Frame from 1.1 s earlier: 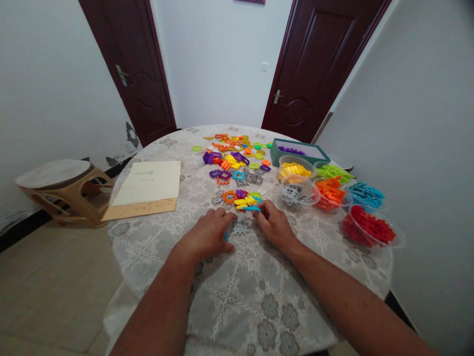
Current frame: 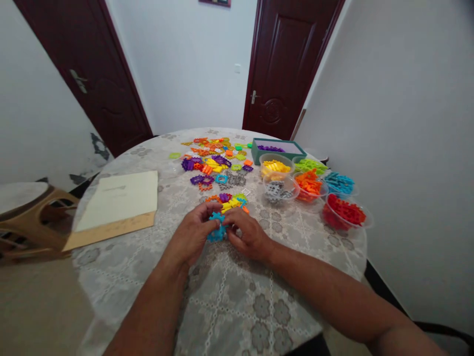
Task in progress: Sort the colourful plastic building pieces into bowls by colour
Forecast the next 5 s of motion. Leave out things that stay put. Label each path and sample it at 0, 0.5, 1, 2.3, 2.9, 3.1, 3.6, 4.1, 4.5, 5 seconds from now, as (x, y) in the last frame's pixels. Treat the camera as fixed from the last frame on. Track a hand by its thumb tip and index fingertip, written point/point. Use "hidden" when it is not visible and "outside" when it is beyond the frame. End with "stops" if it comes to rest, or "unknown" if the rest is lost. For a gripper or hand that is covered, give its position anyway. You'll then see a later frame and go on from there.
blue square building piece: (214, 234) (220, 221) (201, 206) (228, 219) (343, 167) (335, 177) (335, 179) (337, 178) (337, 178) hidden
blue square building piece: (218, 220) (220, 216) (201, 206) (227, 218) (342, 167) (335, 177) (334, 179) hidden hidden hidden
left hand: (223, 221)/(222, 207) (225, 219)/(226, 206) (201, 206)/(197, 197) (229, 220)/(224, 194) (215, 203)/(205, 192) (215, 204)/(205, 194) (214, 204)/(207, 196) (215, 206)/(208, 199) (212, 206)/(206, 199) (206, 209)/(206, 201)
right hand: (230, 233)/(222, 226) (226, 225)/(226, 219) (246, 215)/(237, 204) (232, 223)/(229, 215) (342, 168)/(341, 162) (338, 175)/(335, 170) (342, 180)/(338, 174) (343, 171)/(342, 170) (348, 173)/(344, 169) (331, 179)/(323, 176)

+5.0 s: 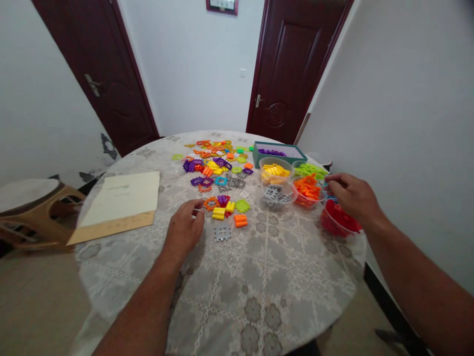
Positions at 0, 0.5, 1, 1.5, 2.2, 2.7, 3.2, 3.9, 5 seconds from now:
orange ridged block: (241, 221) (240, 220) (243, 222) (253, 205) (319, 183) hidden hidden hidden hidden
lime green square piece: (242, 206) (242, 206) (242, 206) (242, 206) (242, 206) (242, 206) (241, 207) (245, 204) (304, 165)
grey square grid piece: (221, 231) (224, 231) (222, 230) (221, 231) (222, 230) (222, 230) (215, 226) stops
left hand: (204, 209)/(205, 202) (220, 237)/(224, 224) (220, 237)/(223, 225) (218, 228)/(221, 222) (217, 227)/(221, 221) (216, 227)/(221, 221) (209, 223)/(213, 210) (206, 223)/(212, 214) (205, 221)/(209, 214)
right hand: (330, 184)/(323, 181) (240, 226)/(232, 216) (239, 227)/(236, 219) (255, 210)/(250, 197) (329, 191)/(318, 188) (325, 187)/(313, 185) (244, 215)/(238, 200) (249, 198)/(246, 205) (307, 158)/(311, 158)

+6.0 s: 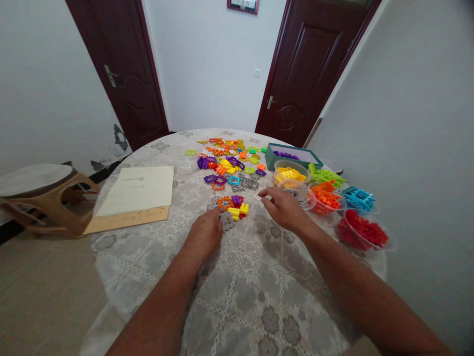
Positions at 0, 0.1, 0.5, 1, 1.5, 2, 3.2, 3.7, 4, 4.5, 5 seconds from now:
yellow ridged block: (244, 209) (244, 209) (251, 212) (258, 208) (265, 203) (294, 171) hidden hidden hidden hidden hidden
yellow ridged block: (234, 213) (234, 213) (234, 213) (236, 216) (261, 195) (294, 167) hidden hidden hidden hidden hidden
small purple ridged block: (236, 200) (236, 200) (236, 200) (236, 200) (236, 200) (236, 200) (236, 200) (236, 200) (235, 201) (239, 201) (268, 182)
left hand: (219, 221)/(226, 212) (218, 222)/(226, 211) (217, 222)/(223, 213) (218, 220)/(224, 212) (218, 221)/(225, 212) (219, 221)/(225, 213) (215, 207)/(217, 204) (213, 210)/(216, 204) (215, 210)/(218, 204) (216, 210)/(219, 205) (235, 215)/(238, 209)
right hand: (264, 200)/(257, 197) (250, 213)/(241, 204) (248, 213)/(243, 210) (239, 225)/(230, 209) (264, 202)/(257, 190) (296, 167)/(295, 163) (309, 193)/(304, 188) (252, 219)/(244, 205) (236, 208)/(232, 196) (239, 204)/(235, 196) (269, 182)/(265, 184)

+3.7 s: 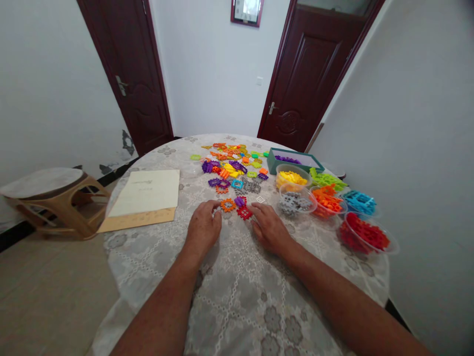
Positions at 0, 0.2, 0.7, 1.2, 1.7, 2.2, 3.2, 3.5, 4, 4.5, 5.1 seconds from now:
small purple ridged block: (240, 202) (238, 203) (242, 203) (270, 184) hidden hidden hidden hidden hidden hidden hidden
bunch of purple, yellow and orange pieces: (224, 169) (224, 169) (224, 169) (224, 169) (224, 169) (224, 169) (224, 171) (224, 173) (224, 180) (227, 200) (227, 196)
blue square frame piece: (238, 184) (238, 184) (238, 184) (238, 184) (238, 184) (238, 184) (238, 184) (238, 184) (238, 184) (245, 208) (257, 230)
left hand: (218, 211)/(221, 205) (219, 212)/(222, 206) (221, 211)/(224, 207) (238, 215)/(241, 210) (224, 218)/(227, 213) (225, 212)/(229, 203) (217, 174)/(212, 162) (223, 171)/(213, 161) (225, 177)/(222, 175) (221, 190)/(221, 190) (218, 178)/(213, 174)
right hand: (255, 220)/(247, 207) (240, 210)/(235, 198) (242, 206)/(238, 198) (271, 185)/(267, 187) (291, 143)/(291, 143) (235, 171)/(237, 170) (232, 162)/(236, 160) (223, 163)/(225, 160) (223, 170)/(224, 170) (226, 182)/(227, 184) (222, 175)/(219, 171)

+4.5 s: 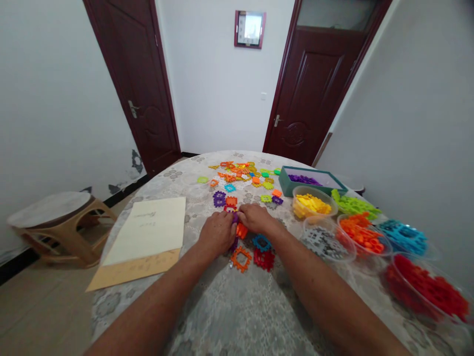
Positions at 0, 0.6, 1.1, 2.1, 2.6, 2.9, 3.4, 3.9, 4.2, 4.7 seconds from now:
orange square frame piece: (241, 259) (241, 259) (241, 259) (241, 259) (241, 259) (241, 259) (241, 259) (256, 333) (259, 322) hidden
red square frame pieces: (264, 258) (264, 258) (264, 258) (264, 258) (264, 258) (264, 258) (264, 258) (298, 329) (286, 318) (299, 331)
bunch of purple, yellow and orange pieces: (240, 230) (240, 225) (244, 243) (246, 244) (248, 249) (253, 258) (259, 272) (270, 286) (268, 281) (271, 274)
blue square frame piece: (261, 242) (277, 269) (277, 269) (277, 269) (277, 269) (277, 269) (277, 269) (285, 290) (286, 287) (288, 284)
left hand: (234, 223)/(234, 222) (229, 205)/(223, 199) (237, 223)/(234, 223) (232, 251)/(224, 230) (244, 246)/(234, 227) (250, 256)/(240, 233) (251, 271)/(243, 248) (246, 323)/(231, 269) (256, 328)/(241, 274) (264, 297)/(249, 257)
right hand: (239, 211)/(240, 212) (233, 199)/(229, 194) (242, 223)/(243, 220) (257, 199)/(262, 196) (251, 214)/(251, 218) (252, 225)/(250, 228) (254, 239)/(248, 228) (293, 324)/(287, 280) (288, 316)/(281, 280) (314, 289)/(300, 272)

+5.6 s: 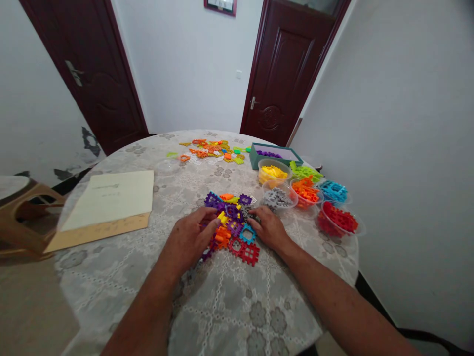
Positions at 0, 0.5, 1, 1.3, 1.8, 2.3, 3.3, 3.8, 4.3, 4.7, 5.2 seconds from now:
purple square frame piece: (233, 212) (235, 220) (227, 263) stops
grey square building piece: (250, 214) (250, 209) (237, 224) (239, 222) (272, 199) (278, 198) hidden hidden hidden hidden hidden
grey square building piece: hidden (250, 209) (234, 223) (234, 222) (228, 219) (231, 221) (281, 195) hidden hidden hidden hidden
purple square grid piece: (235, 227) (235, 227) (235, 227) (235, 227) (235, 227) (235, 227) (235, 227) (235, 227) (241, 222) (237, 213) (233, 209)
left hand: (219, 221)/(219, 215) (229, 224)/(229, 209) (228, 225)/(232, 221) (226, 226)/(228, 227) (224, 221)/(223, 228) (228, 220)/(226, 228) (220, 213)/(217, 210) (207, 215)/(207, 209) (217, 227)/(221, 216) (211, 221)/(215, 215) (227, 281)/(232, 253)
right hand: (249, 220)/(248, 215) (258, 212)/(254, 214) (246, 223)/(240, 228) (245, 223)/(243, 230) (278, 206)/(279, 197) (290, 198)/(289, 184) (291, 198)/(292, 188) (271, 213)/(264, 204) (243, 228)/(240, 222) (243, 207)/(245, 218) (235, 211)/(236, 208)

